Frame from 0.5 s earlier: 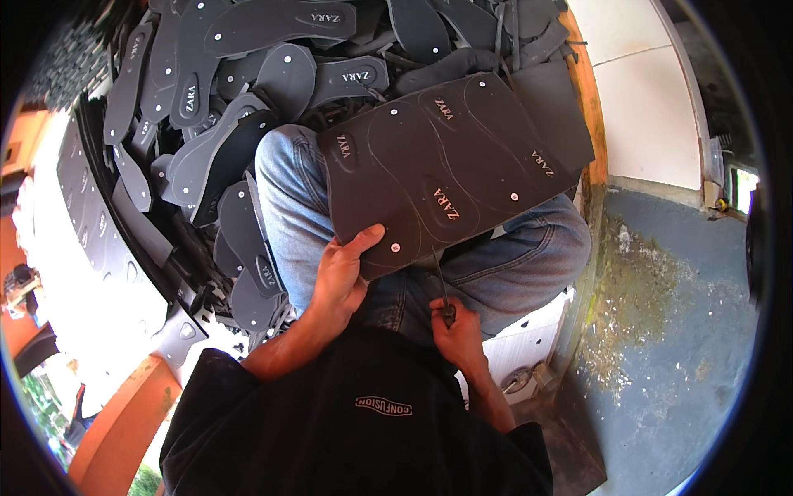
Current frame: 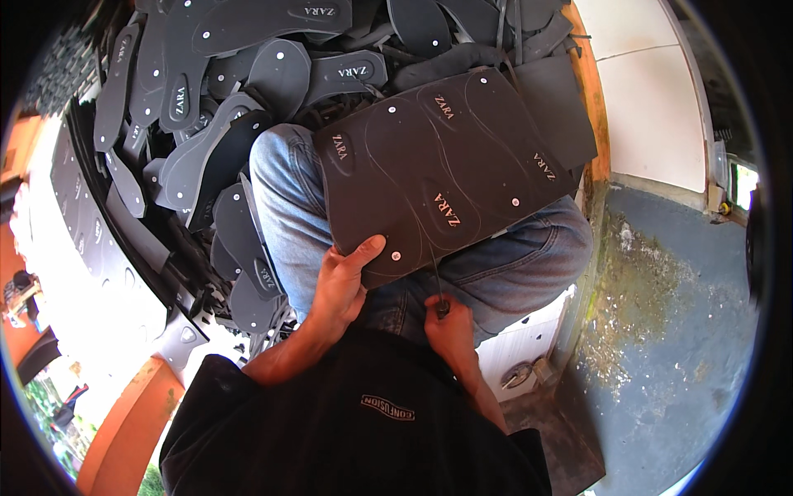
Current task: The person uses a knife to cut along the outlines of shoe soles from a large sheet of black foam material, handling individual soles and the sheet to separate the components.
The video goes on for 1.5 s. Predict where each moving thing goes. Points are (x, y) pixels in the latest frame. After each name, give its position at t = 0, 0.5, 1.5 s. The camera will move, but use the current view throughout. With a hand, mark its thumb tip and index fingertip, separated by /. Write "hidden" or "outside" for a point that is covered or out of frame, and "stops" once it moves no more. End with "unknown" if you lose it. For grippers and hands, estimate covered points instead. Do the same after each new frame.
right hand: (433, 306)/(431, 304) (429, 293)/(427, 291) (412, 257)/(415, 230)

